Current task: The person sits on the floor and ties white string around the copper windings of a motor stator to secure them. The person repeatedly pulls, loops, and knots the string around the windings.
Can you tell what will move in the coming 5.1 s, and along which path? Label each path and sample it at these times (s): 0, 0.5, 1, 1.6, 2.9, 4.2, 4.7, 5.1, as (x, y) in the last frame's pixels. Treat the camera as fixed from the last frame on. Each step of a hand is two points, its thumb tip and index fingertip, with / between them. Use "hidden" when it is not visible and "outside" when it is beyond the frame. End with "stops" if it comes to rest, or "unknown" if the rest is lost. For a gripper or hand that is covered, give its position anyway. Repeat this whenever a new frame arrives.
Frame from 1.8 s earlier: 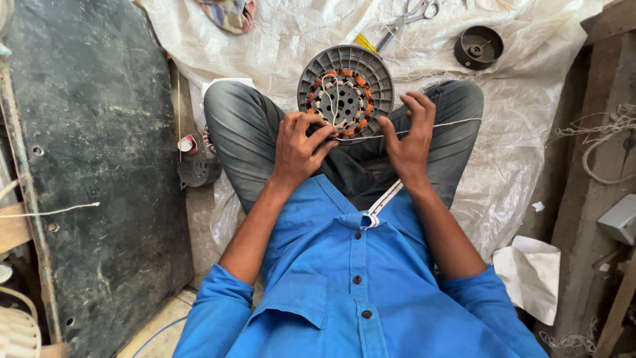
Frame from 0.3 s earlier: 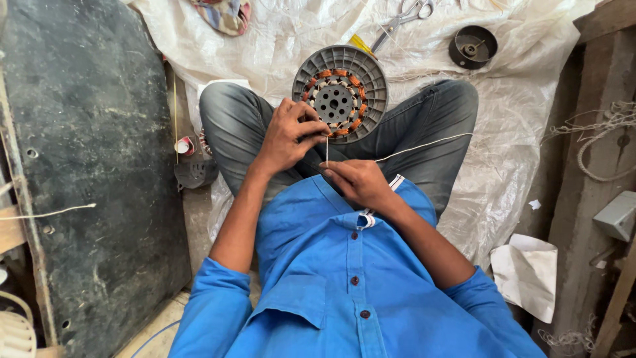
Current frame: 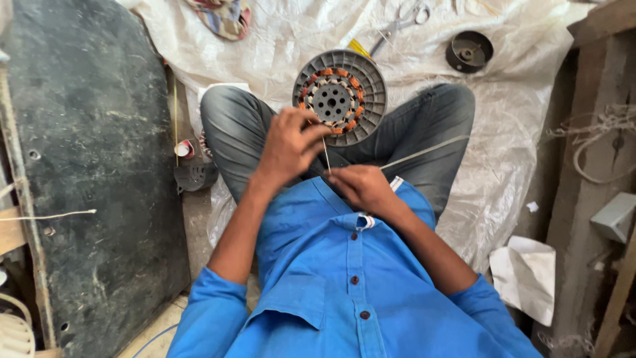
white string: (358, 173) (355, 165) (345, 177) (327, 181) (298, 143) (277, 153) (262, 147) (281, 152)
left hand: (321, 150)/(326, 137) (327, 185)/(326, 170) (319, 202)/(324, 200) (324, 201)/(321, 186) (337, 186)/(340, 166) (323, 179)/(331, 171) (338, 185)/(336, 155) (262, 139)/(262, 134)
right hand: (333, 184)/(329, 176) (424, 138)/(425, 136) (376, 163)/(376, 157) (336, 187)/(336, 178) (347, 175)/(348, 167) (361, 172)/(360, 164) (352, 176)/(352, 168) (406, 143)/(409, 138)

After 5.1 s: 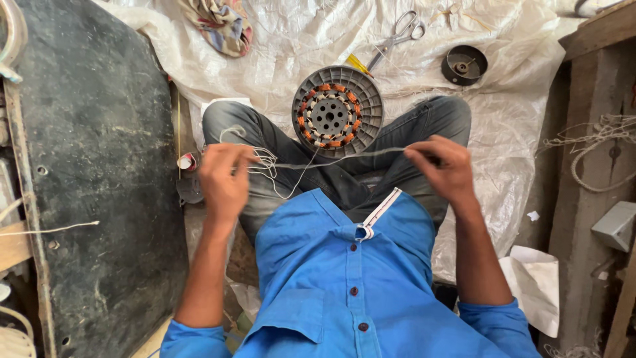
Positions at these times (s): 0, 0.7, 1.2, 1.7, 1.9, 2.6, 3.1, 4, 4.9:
white string: (278, 165) (265, 162) (259, 162) (252, 160) stops
left hand: (260, 153)/(259, 148) (316, 196)/(318, 191) (347, 216)/(343, 202) (333, 175)/(329, 161) (325, 172)/(321, 167) (317, 159)/(302, 149) (307, 160)/(304, 155) (317, 160)/(314, 153) (339, 212)/(335, 208)
right hand: (400, 154)/(402, 149) (382, 164)/(382, 157) (397, 127)/(392, 118) (339, 170)/(336, 163) (336, 172)/(336, 162) (339, 139)/(338, 133) (335, 136)/(336, 131) (323, 138)/(322, 131) (337, 210)/(330, 198)

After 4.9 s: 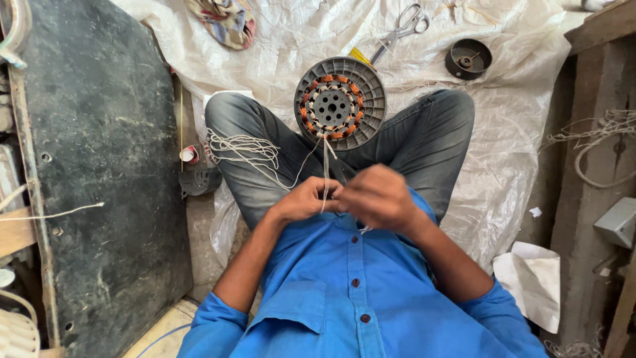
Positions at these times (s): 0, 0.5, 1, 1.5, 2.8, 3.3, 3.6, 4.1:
white string: (258, 154) (266, 152) (290, 153) (322, 145) (324, 142) (344, 143) (347, 146) (338, 145)
left hand: (344, 205)/(339, 201) (330, 187)/(334, 188) (311, 168)/(322, 171) (324, 163)/(329, 167) (322, 164)/(325, 163) (313, 162)/(317, 162) (312, 163)/(316, 163) (317, 168)/(322, 167)
right hand: (342, 202)/(335, 190) (374, 161)/(374, 154) (432, 155)/(423, 155) (393, 157)/(396, 144) (402, 151)/(407, 139) (512, 108)/(529, 95) (393, 160)/(394, 156) (401, 150)/(410, 127)

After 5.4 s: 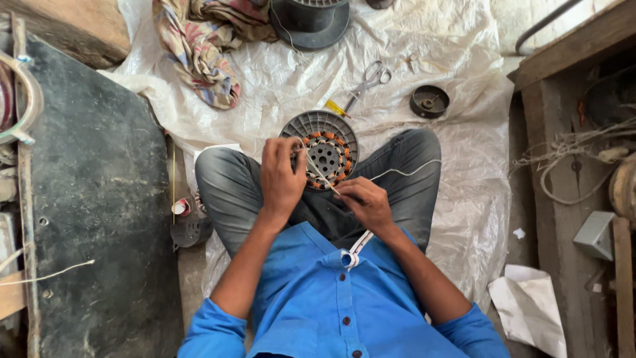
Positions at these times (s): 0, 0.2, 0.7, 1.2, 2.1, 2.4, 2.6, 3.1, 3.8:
white string: (328, 181) (330, 181) (328, 176) (325, 173) (341, 184) (335, 193) (392, 168) (352, 197) (349, 200)
motor stator with copper windings: (324, 159) (324, 159) (317, 153) (316, 152) (315, 155) (316, 153) (303, 153) (303, 154) (311, 150)
left hand: (305, 151)/(298, 145) (312, 178)/(307, 173) (328, 188)/(324, 179) (323, 189)/(329, 177) (325, 188)/(328, 176) (321, 186)/(324, 175) (313, 186)/(315, 176) stops
right hand: (340, 194)/(341, 189) (339, 195)/(340, 190) (336, 181)/(337, 175) (328, 166)/(332, 163) (445, 152)/(444, 147) (349, 206)/(346, 199) (466, 167)/(460, 167) (330, 201)/(327, 194) (323, 206)/(318, 202)

